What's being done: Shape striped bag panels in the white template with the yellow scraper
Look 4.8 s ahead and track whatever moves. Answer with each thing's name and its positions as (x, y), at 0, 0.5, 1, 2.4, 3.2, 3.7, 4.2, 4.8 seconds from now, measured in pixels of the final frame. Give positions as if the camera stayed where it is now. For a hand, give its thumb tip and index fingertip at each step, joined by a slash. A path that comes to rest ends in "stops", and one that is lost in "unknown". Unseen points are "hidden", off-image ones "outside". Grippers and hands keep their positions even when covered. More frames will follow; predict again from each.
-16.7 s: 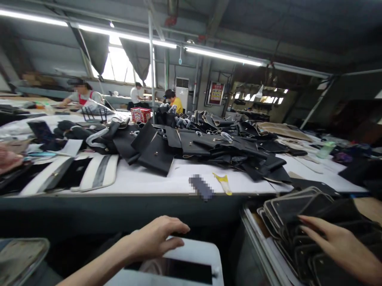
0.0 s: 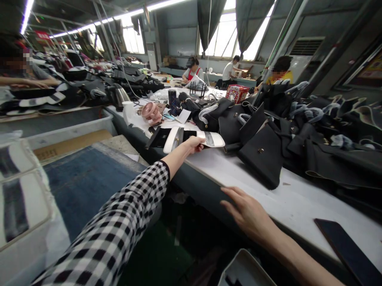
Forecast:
cream striped bag panel with black flap: (210, 140) (210, 139) (206, 115) hidden (269, 231) hidden hidden hidden
cream striped bag panel with black flap: (174, 139) (174, 139) hidden (184, 144) stops
left hand: (207, 140)/(206, 143) (207, 131)/(206, 135) (202, 107)/(199, 109) unknown
right hand: (223, 200)/(220, 192) (192, 164)/(193, 157) (193, 167)/(196, 163) (188, 163)/(189, 162) (293, 215)/(268, 192) unknown

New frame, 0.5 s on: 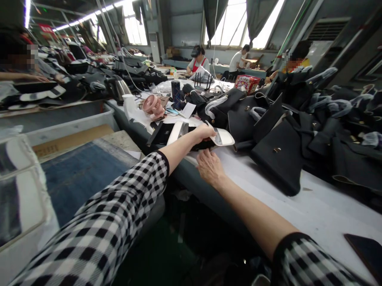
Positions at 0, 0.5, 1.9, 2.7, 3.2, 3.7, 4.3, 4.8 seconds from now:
cream striped bag panel with black flap: (220, 137) (216, 109) hidden hidden hidden hidden hidden hidden
cream striped bag panel with black flap: (178, 132) hidden (189, 142) stops
left hand: (216, 128)/(215, 132) (211, 99)/(208, 101) unknown
right hand: (198, 165)/(200, 157) (199, 168)/(203, 164) (193, 163)/(195, 162) outside/(327, 230) unknown

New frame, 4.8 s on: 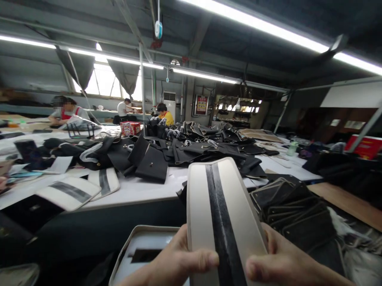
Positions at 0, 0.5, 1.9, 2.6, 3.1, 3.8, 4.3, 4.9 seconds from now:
cream striped bag panel with black flap: (221, 225) (295, 247) (300, 277) (283, 260) (282, 269) (291, 276) (270, 248) (280, 267)
left hand: (220, 263)/(230, 235) outside/(293, 259) outside/(301, 269) (276, 249)/(287, 243) (264, 235)/(289, 250) (288, 276)/(291, 268) (263, 246)/(275, 240) (272, 241)/(280, 246)
right hand: (255, 283)/(218, 247) (294, 256)/(280, 241) outside/(291, 267) (292, 257)/(265, 237) (285, 245)/(273, 244) (291, 255)/(282, 255) (276, 238)/(258, 232) (301, 241)/(261, 239)

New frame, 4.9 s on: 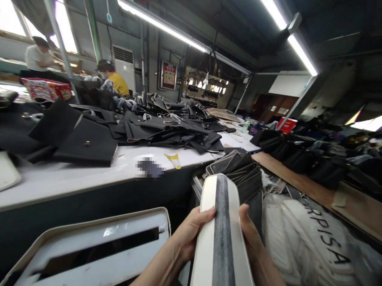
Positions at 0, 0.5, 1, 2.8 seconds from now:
cream striped bag panel with black flap: (222, 232) (227, 257) (223, 257) (221, 245)
left hand: (218, 210)/(226, 211) (229, 224)/(227, 221) (227, 224)/(223, 220) (208, 261)/(221, 243)
right hand: (243, 205)/(210, 208) (255, 209)/(222, 211) (265, 228)/(231, 225) (232, 247)/(222, 239)

